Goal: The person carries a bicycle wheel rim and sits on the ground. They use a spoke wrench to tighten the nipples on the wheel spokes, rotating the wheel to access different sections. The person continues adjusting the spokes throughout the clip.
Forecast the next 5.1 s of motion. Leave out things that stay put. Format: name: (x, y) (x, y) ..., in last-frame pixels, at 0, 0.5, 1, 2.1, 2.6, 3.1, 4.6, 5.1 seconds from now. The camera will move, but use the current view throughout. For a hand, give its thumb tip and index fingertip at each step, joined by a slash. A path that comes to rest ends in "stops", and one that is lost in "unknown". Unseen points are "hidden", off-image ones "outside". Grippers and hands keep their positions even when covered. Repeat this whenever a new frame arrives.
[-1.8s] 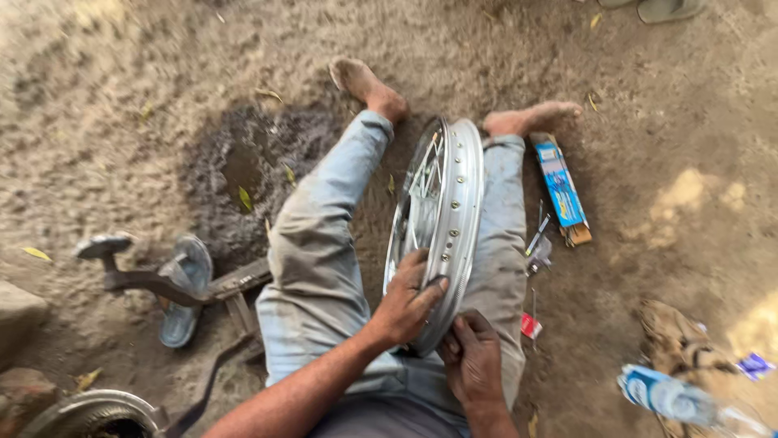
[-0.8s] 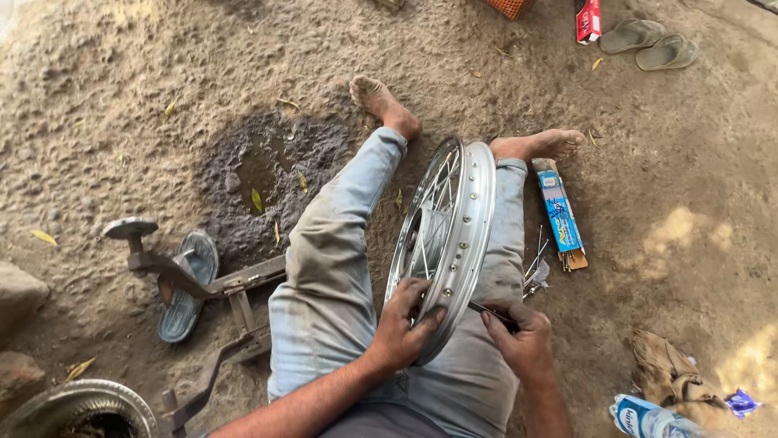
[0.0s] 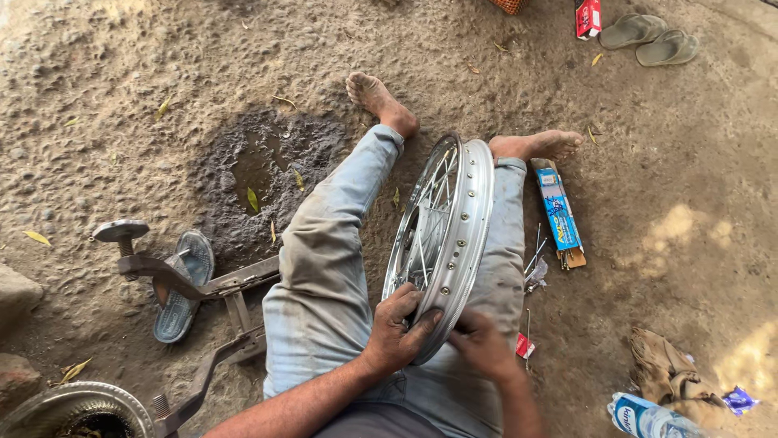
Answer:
small dark spoke wrench: (459, 328) (488, 306) (478, 315) (464, 325) (468, 313) (484, 296) hidden hidden
left hand: (438, 314)/(436, 303) (436, 312)/(427, 308) (427, 328)/(427, 293) (430, 328)/(430, 319) (441, 285)/(434, 290) (447, 292)/(435, 281) (451, 300)/(443, 282) (447, 316)/(435, 287)
right hand: (443, 331)/(437, 316) (470, 312)/(472, 303) (467, 318)/(466, 307) (446, 334)/(438, 314) (467, 315)/(466, 314) (464, 296)/(463, 294) (481, 250)/(471, 249) (492, 305)/(491, 305)

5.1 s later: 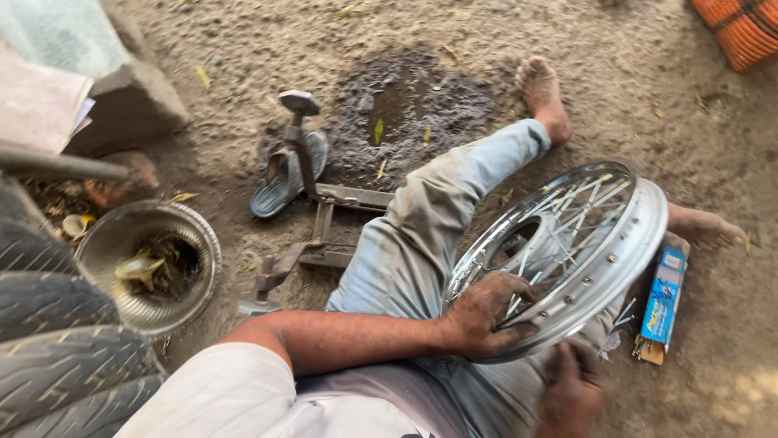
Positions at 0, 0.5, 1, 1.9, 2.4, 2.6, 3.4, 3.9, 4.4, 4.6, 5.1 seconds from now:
small dark spoke wrench: hidden hidden hidden hidden hidden hidden (575, 343) (597, 324) (576, 347) (531, 343) (564, 342)
left hand: (532, 332)/(531, 301) (535, 337)/(541, 316) (549, 334)/(556, 306) (533, 332)/(547, 309) (562, 322)/(566, 292) (544, 328)/(548, 289) (535, 319)/(533, 303) (531, 322)/(531, 301) (531, 321)/(530, 304) (531, 322)/(531, 299) (521, 331)/(530, 301)
right hand: (560, 346)/(560, 345) (559, 340)/(564, 332) (590, 318)/(592, 327) (588, 311)/(584, 304) (552, 350)/(544, 347) (560, 344)/(557, 342) (549, 338)/(551, 329) (577, 329)/(591, 313) (553, 339)/(559, 326) (516, 342)/(512, 318) (548, 337)/(551, 332)

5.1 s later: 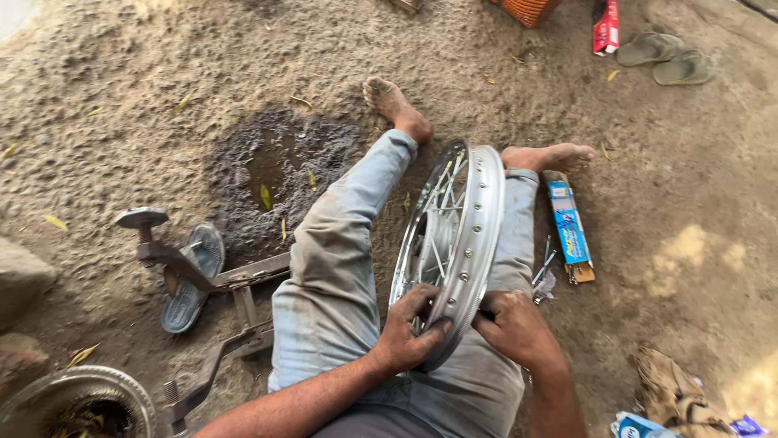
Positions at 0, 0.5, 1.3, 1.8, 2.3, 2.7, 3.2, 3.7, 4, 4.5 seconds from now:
silver spoked wheel rim: (449, 251) (451, 252) (453, 249) (446, 233) (440, 217) (436, 253) (441, 260) (442, 259) (437, 257) (438, 252)
small dark spoke wrench: (486, 314) (488, 327) (475, 327) (466, 328) (451, 298) (454, 303) hidden hidden hidden (482, 324)
left hand: (444, 325)/(441, 294) (447, 327)/(443, 315) (439, 323)/(438, 309) unknown
right hand: (471, 316)/(474, 311) (476, 334)/(473, 324) (446, 330)/(441, 314) (461, 332)/(465, 324) (437, 291)/(433, 282) (437, 302)/(435, 300) (465, 288)/(467, 299) (467, 264)/(463, 263) (470, 323)/(466, 331) (480, 316)/(475, 321)

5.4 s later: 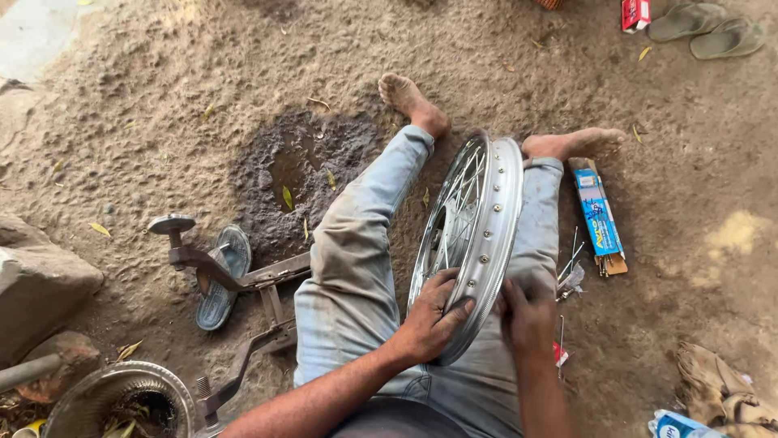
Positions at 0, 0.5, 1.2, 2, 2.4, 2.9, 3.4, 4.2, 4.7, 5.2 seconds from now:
small dark spoke wrench: hidden hidden (480, 342) (518, 277) (512, 300) (494, 326) (504, 314) (488, 332) (512, 319) (495, 334)
left hand: (469, 305)/(469, 284) (468, 306)/(478, 292) (472, 296)/(476, 277) (469, 306)/(460, 298) (470, 306)/(459, 291) (466, 313)/(452, 294) (459, 328)/(456, 291) (461, 332)/(463, 321) (464, 327)/(463, 314) (465, 325)/(466, 315)
right hand: (506, 282)/(505, 292) (496, 267)/(489, 269) (487, 323)/(476, 319) (507, 297)/(512, 278) (492, 308)/(492, 295) (471, 324)/(467, 314) (490, 320)/(495, 310) (473, 336)/(462, 320) (493, 326)/(492, 314) (475, 334)/(468, 319)

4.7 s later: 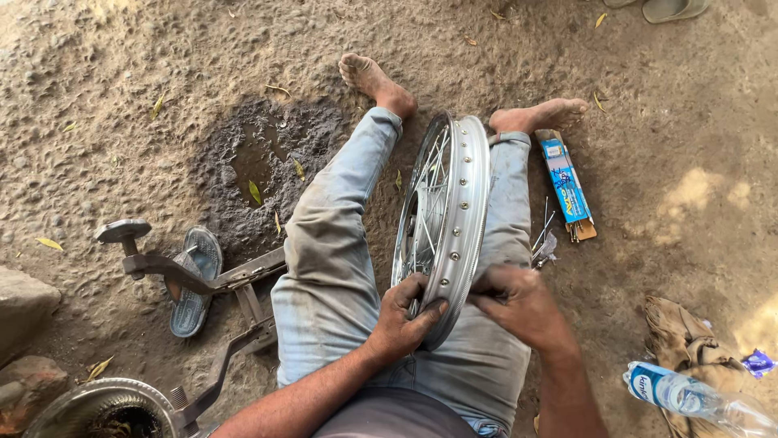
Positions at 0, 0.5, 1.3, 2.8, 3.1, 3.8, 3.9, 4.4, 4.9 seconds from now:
small dark spoke wrench: (489, 293) (474, 309) (490, 301) (487, 273) hidden hidden hidden hidden hidden
left hand: (443, 306)/(441, 293) (443, 304)/(444, 293) (443, 303)/(437, 294) (454, 266)/(439, 261) (454, 269)/(442, 268) (449, 273)/(437, 278) (451, 274)/(440, 277) (452, 273)/(437, 274) (456, 275)/(445, 272)
right hand: (471, 302)/(470, 290) (455, 311)/(447, 297) (469, 304)/(467, 292) (468, 270)/(468, 270) (475, 223)/(465, 218) (484, 222)/(478, 221) (485, 244)/(482, 242) (474, 244)/(479, 227) (464, 316)/(457, 322)

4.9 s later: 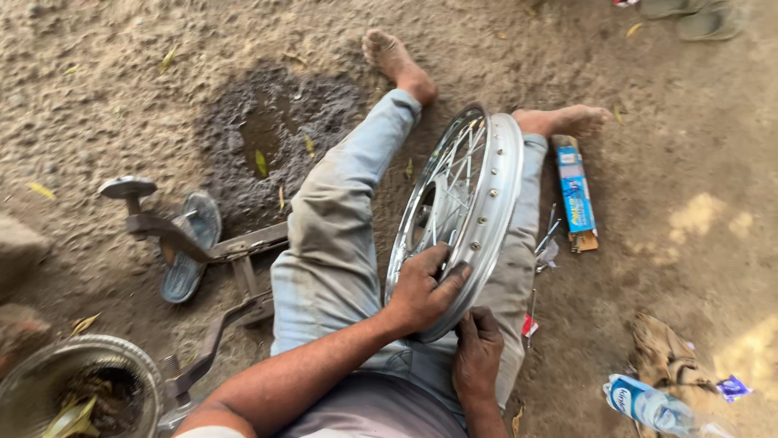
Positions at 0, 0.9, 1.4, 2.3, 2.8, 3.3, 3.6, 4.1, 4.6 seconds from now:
small dark spoke wrench: hidden (491, 283) hidden hidden hidden (498, 288) (488, 288) (498, 290) (499, 267)
left hand: (465, 272)/(454, 268) (461, 269)/(450, 259) (457, 281)/(459, 255) (455, 280)/(454, 257) (453, 282)/(453, 256) (450, 290)/(436, 259) (450, 286)/(440, 255) (450, 287)/(444, 277) (451, 289)/(444, 278)
right hand: (465, 313)/(456, 317) (475, 278)/(476, 276) (486, 224)/(484, 222) (470, 315)/(477, 319) (502, 260)/(503, 267) (501, 294)/(497, 281) (474, 282)/(478, 276) (471, 292)/(470, 281) (490, 279)/(494, 268)

